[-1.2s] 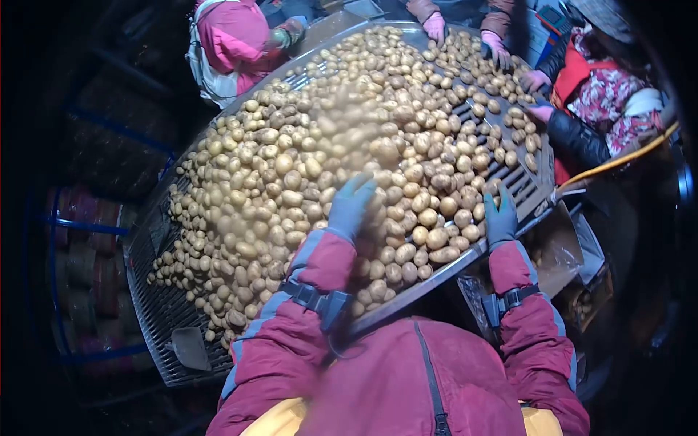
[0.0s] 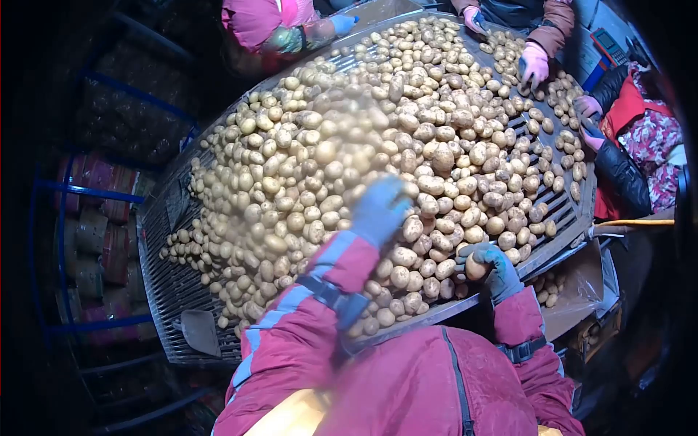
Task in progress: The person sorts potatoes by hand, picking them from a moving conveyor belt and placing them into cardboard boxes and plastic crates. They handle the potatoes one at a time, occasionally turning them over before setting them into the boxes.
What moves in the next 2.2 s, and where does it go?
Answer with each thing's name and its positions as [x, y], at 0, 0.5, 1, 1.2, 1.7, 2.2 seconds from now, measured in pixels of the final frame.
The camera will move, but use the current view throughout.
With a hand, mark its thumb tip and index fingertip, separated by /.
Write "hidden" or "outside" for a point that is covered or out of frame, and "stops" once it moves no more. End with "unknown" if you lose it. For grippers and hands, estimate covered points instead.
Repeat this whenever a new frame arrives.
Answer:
smooth oval potato: [476, 266] [478, 266] [490, 282] [507, 282] [543, 316] [543, 305]
large round potato: hidden hidden hidden hidden [469, 171] [490, 266]
left hand: [406, 200]/[401, 183] [391, 173]/[381, 150] [412, 194]/[411, 167] [445, 171]/[440, 142] [475, 175]/[471, 151] [494, 250]/[502, 248]
right hand: [480, 254]/[464, 253] [483, 245]/[467, 250] [490, 258]/[475, 254] [524, 255]/[496, 255] [556, 298]/[539, 291] [556, 301]/[541, 289]

